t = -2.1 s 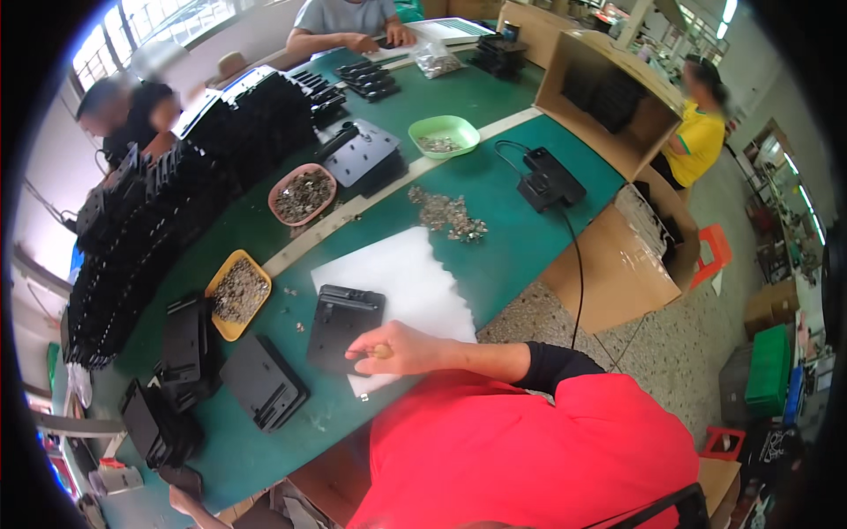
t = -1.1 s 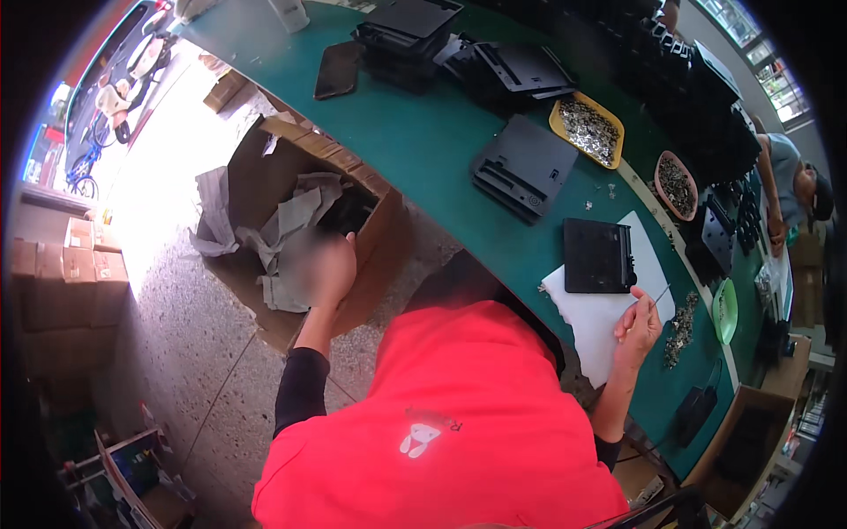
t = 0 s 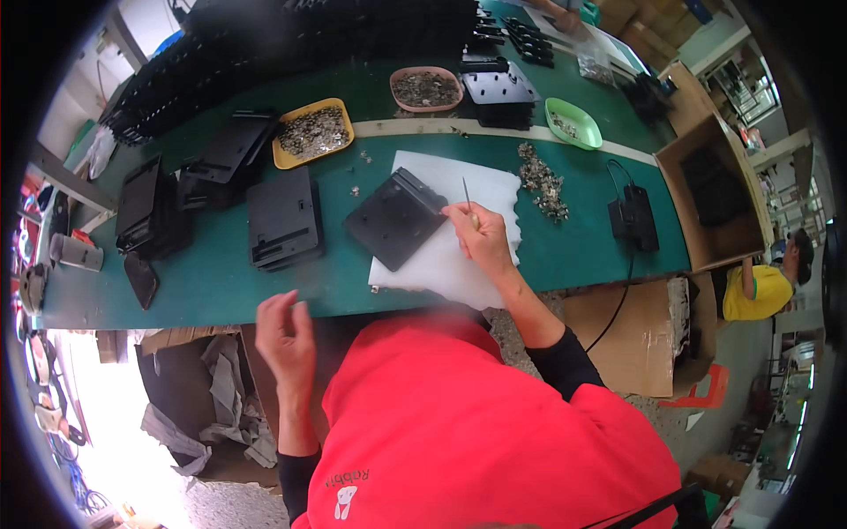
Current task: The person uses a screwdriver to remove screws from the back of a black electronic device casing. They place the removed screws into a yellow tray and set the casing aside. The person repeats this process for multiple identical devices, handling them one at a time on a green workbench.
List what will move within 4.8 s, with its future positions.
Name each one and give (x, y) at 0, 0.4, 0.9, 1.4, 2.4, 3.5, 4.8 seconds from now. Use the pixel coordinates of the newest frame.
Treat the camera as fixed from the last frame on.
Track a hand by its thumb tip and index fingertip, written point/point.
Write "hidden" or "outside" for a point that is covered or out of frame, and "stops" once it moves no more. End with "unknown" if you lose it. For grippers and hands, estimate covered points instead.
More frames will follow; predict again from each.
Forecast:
black plastic casing: (396, 218) (408, 212) (417, 204) (437, 178) (484, 133) (494, 82) (496, 84)
small screwdriver with yellowish handle: (472, 212) (473, 209) (481, 203) (488, 199) (553, 125) (552, 101) (534, 84)
left hand: (300, 305)/(293, 294) (409, 247)/(378, 197) (419, 244)/(382, 185) (455, 206)/(417, 169) (465, 90)/(460, 118) (475, 87)/(469, 77) (481, 90)/(473, 89)
right hand: (451, 214)/(445, 216) (454, 208)/(448, 211) (466, 203)/(455, 210) (477, 200)/(457, 200) (538, 113)/(531, 115) (544, 93)/(540, 99) (529, 84)/(528, 98)

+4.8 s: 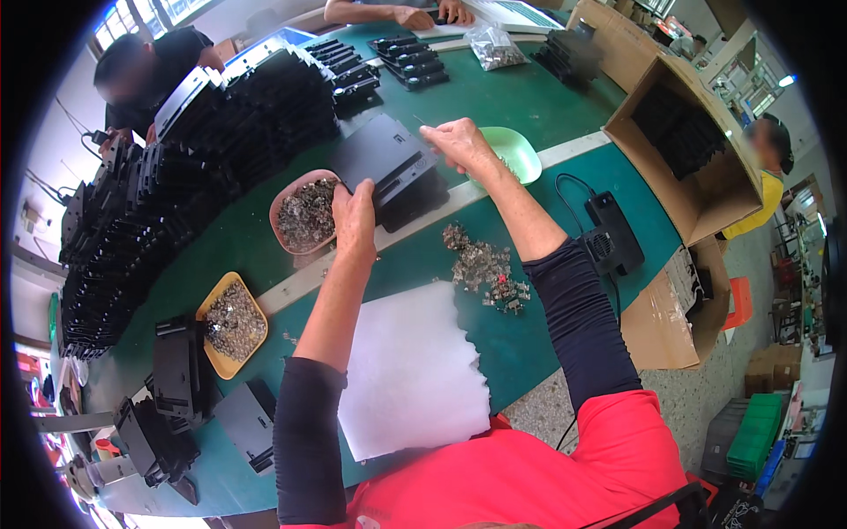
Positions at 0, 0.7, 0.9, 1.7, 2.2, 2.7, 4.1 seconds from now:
black plastic casing: (249, 422) (249, 422) (249, 422) (249, 422) (242, 411) (402, 388) (383, 401)
small screwdriver with yellowish handle: (429, 128) hidden hidden (390, 304) (386, 333) (426, 276) (416, 364)
left hand: (367, 183)/(361, 177) (384, 180)/(374, 192) (386, 176)/(384, 193) (298, 400)/(276, 383) (272, 423)/(212, 413) (388, 431)/(437, 380) (374, 380)/(374, 370)
right hand: (422, 134)/(430, 148) (435, 162)/(434, 172) (439, 161)/(438, 173) (385, 318)/(383, 312) (385, 346)/(382, 337) (416, 283)/(411, 286) (392, 382)/(390, 376)

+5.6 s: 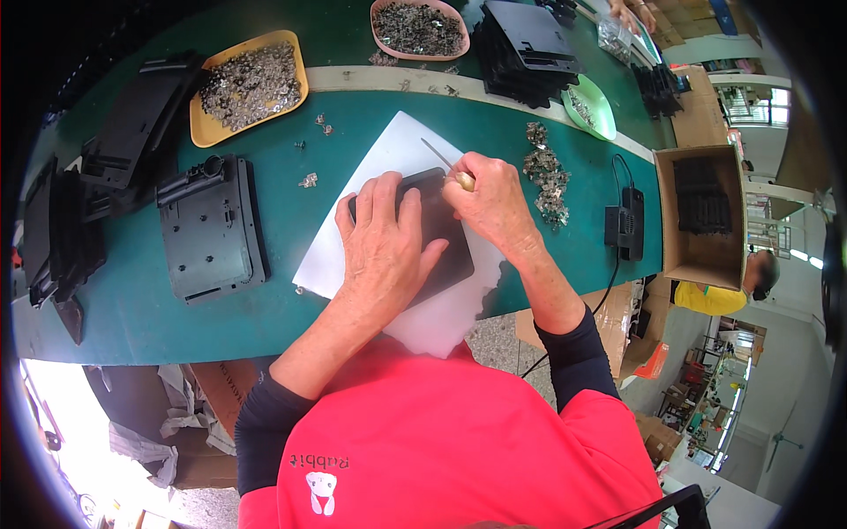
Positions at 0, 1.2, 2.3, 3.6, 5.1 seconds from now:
black plastic casing: (421, 235) (418, 239) (412, 246) stops
small screwdriver with yellowish handle: (453, 169) (451, 198) (426, 206) (412, 197) (399, 194)
left hand: (431, 246)/(414, 195) (433, 234)/(434, 183) (384, 200)/(369, 177) (391, 203)/(375, 185) (389, 201)/(374, 187)
right hand: (454, 180)/(458, 182) (465, 220)/(455, 193) (450, 228)/(435, 203) (444, 225)/(418, 190) (426, 215)/(410, 198)

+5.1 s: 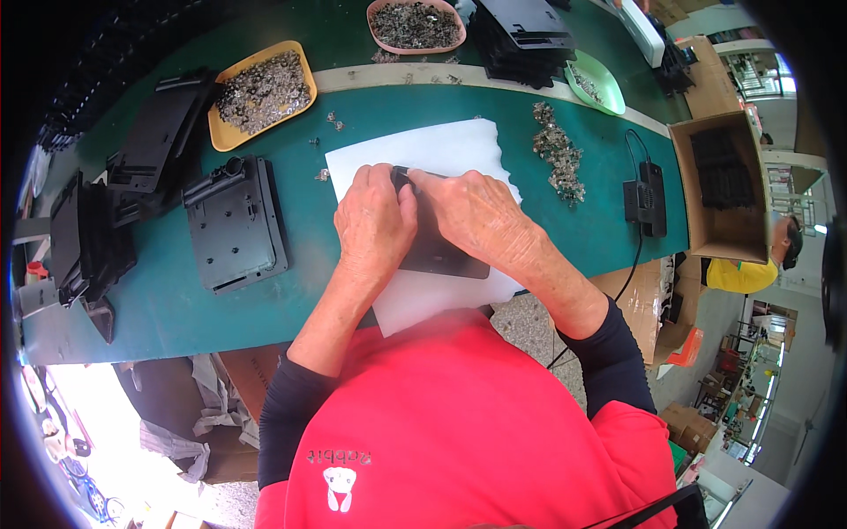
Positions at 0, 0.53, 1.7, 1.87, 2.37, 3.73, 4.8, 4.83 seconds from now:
black plastic casing: (426, 230) (420, 229) (410, 226) stops
small screwdriver with yellowish handle: (413, 180) (408, 176) (468, 155) (469, 155) (472, 170) (404, 114) (438, 163) (437, 166)
left hand: (404, 188)/(388, 176) (405, 189)/(389, 177) (425, 163)/(435, 145) (377, 127)/(378, 120) (352, 134)/(356, 124) (347, 161)/(352, 155) (423, 189)/(413, 185) (422, 193)/(413, 189)
right hand: (440, 197)/(424, 183) (427, 206)/(423, 185) (462, 168)/(467, 186) (462, 168)/(474, 189) (473, 161)/(471, 175) (399, 135)/(397, 144) (427, 167)/(416, 177) (426, 167)/(414, 178)

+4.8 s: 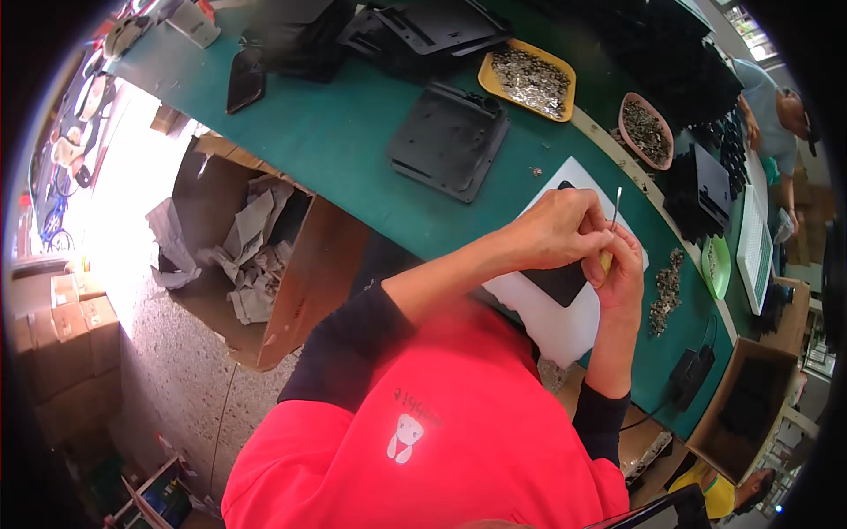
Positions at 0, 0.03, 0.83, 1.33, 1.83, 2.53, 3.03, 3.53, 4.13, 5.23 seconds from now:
black plastic casing: (561, 270) (561, 270) (561, 270) (560, 234) (578, 249) (577, 240) stops
small screwdriver with yellowish handle: (613, 231) (611, 233) (624, 247) (627, 257) (606, 246) (589, 251) (601, 243) (599, 239) (592, 238) (617, 222)
small metal clip: hidden hidden hidden hidden hidden hidden (566, 209) (601, 180) hidden hidden
left hand: (599, 239)/(591, 232) (597, 240)/(589, 233) (568, 228)/(559, 215) (553, 203)/(542, 194) (590, 224)/(593, 212) (569, 214)/(583, 194) (572, 210)/(578, 198) (596, 171)/(608, 166) (502, 80)/(501, 82) (588, 199)/(588, 191)
right hand: (604, 228)/(593, 229) (604, 228)/(591, 228) (608, 240)/(600, 238) (614, 259)/(611, 260) (608, 265)/(611, 261) (608, 268)/(607, 265) (600, 259)/(608, 259) (594, 261)/(598, 258) (592, 262)/(588, 257) (596, 218)/(590, 218)

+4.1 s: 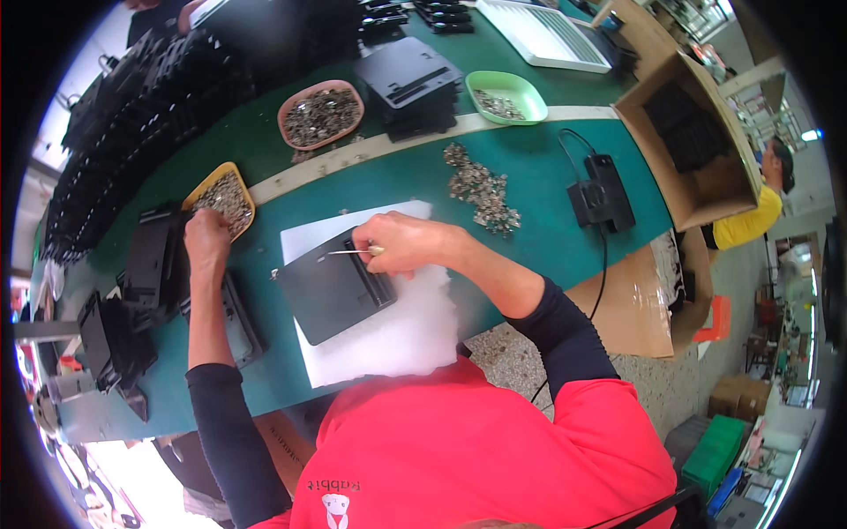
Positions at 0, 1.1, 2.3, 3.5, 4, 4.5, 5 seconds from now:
black plastic casing: (335, 286) (335, 286) (335, 286) (344, 283) (343, 282) (340, 284) (360, 288)
small screwdriver with yellowish handle: (363, 251) (339, 240) (370, 270) (385, 264) (386, 265) (391, 265) (397, 260)
left hand: (217, 224)/(220, 223) (307, 254)/(308, 241) (333, 294)/(333, 285) (338, 243)/(334, 239) (339, 248)/(342, 238) (367, 284)/(345, 242) (380, 281)/(347, 243)
right hand: (382, 266)/(379, 264) (321, 262)/(323, 263) (357, 289)/(358, 285) (374, 273)/(378, 266) (374, 274)/(378, 266) (379, 270)/(380, 266) (423, 278)/(406, 258)

